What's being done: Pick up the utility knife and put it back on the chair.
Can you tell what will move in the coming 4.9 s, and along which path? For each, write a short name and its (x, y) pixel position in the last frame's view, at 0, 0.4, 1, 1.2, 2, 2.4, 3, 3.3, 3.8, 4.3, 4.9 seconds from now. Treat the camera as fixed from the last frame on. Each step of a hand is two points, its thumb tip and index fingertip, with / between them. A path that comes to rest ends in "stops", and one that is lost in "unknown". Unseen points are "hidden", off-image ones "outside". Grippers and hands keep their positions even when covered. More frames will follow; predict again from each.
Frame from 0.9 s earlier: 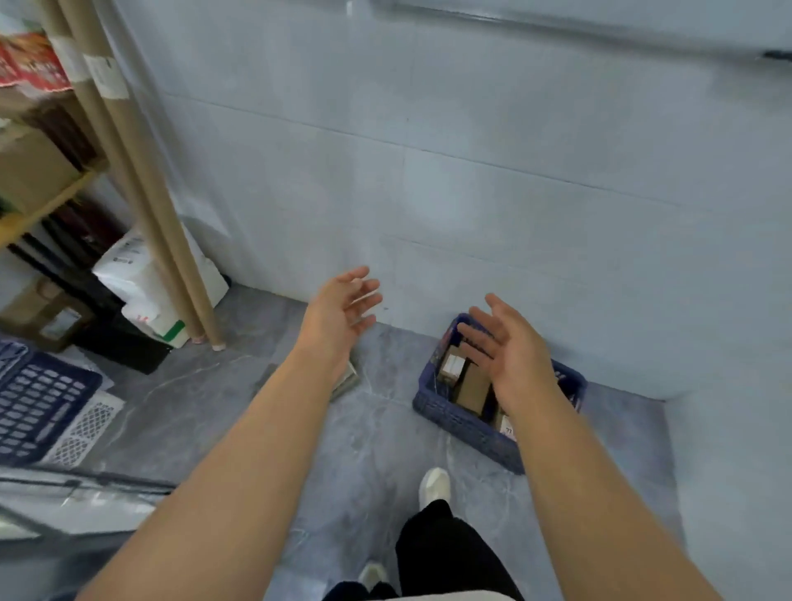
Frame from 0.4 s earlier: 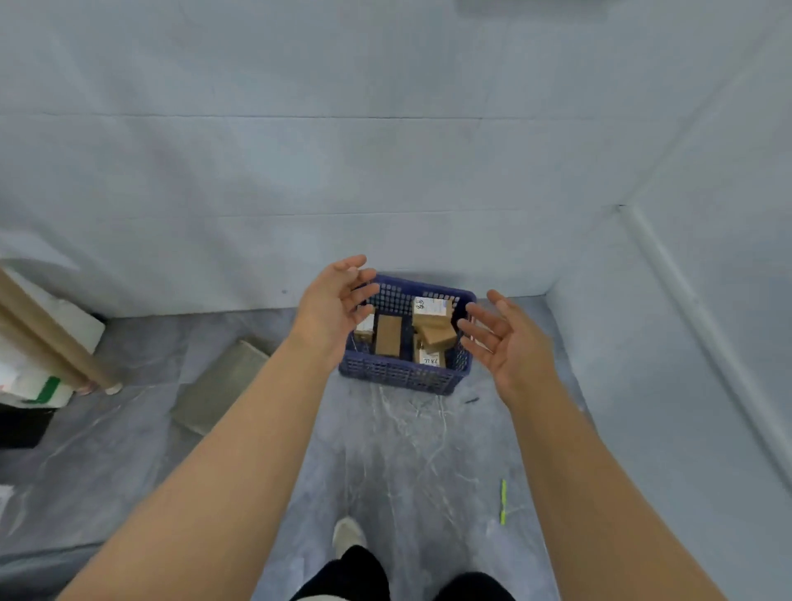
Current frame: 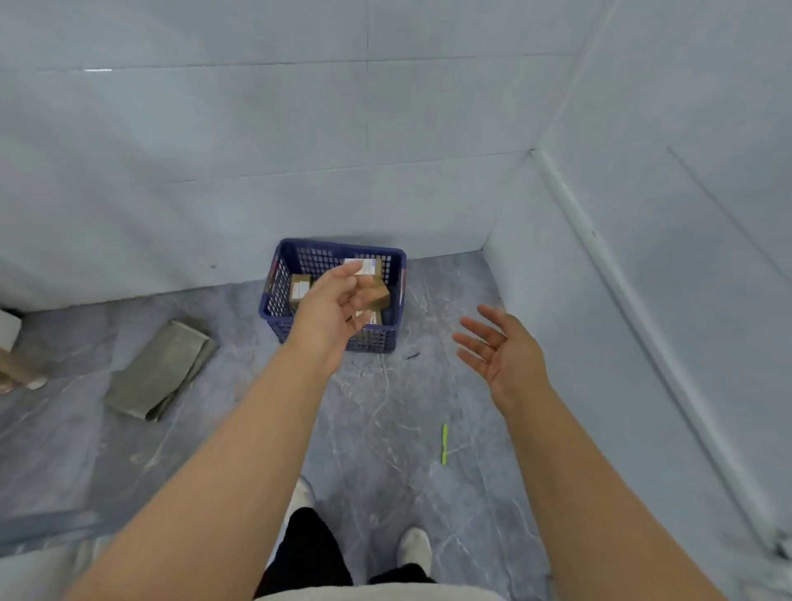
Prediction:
green utility knife: (444, 444) (444, 444) (444, 444) (444, 444) (446, 445) (440, 431) (452, 406) (480, 394) (532, 370) (548, 485) outside
left hand: (353, 280)/(364, 264) (416, 359)/(427, 351) (430, 403)/(436, 404) (430, 406)/(435, 409) (417, 420)/(419, 422) (413, 414)/(416, 417) (412, 384)/(417, 385) (409, 360)/(417, 362) (419, 331)/(433, 326) (372, 469)/(393, 461) outside
right hand: (494, 311)/(474, 310) (533, 402)/(517, 404) (482, 443)/(475, 445) (471, 441)/(466, 442) (441, 445)/(449, 446) (435, 431)/(439, 435) (454, 410)/(447, 409) (481, 400)/(471, 399) (532, 381)/(518, 377) (538, 536)/(525, 479) outside

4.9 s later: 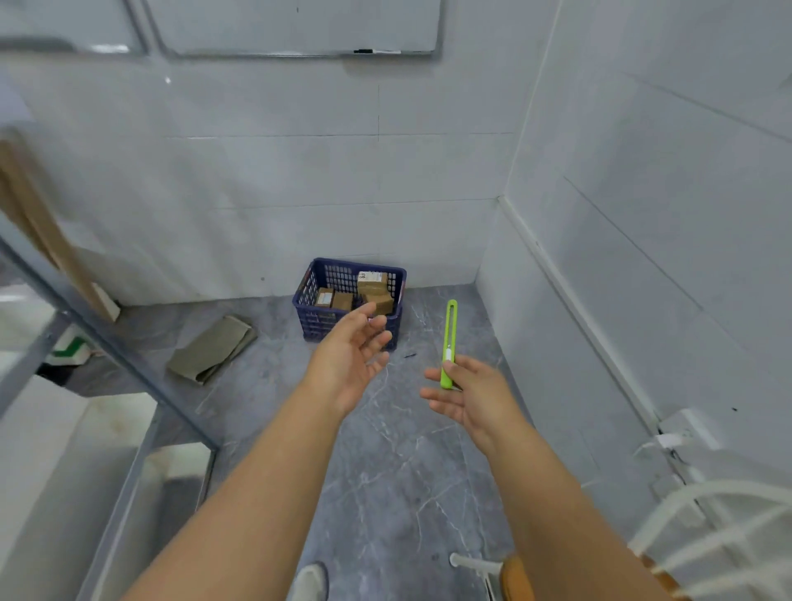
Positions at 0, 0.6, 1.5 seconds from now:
green utility knife: (449, 344) (532, 577) outside
left hand: (366, 314)/(379, 306) (435, 536)/(455, 529) outside
right hand: (444, 363)/(440, 358) (523, 578)/outside outside

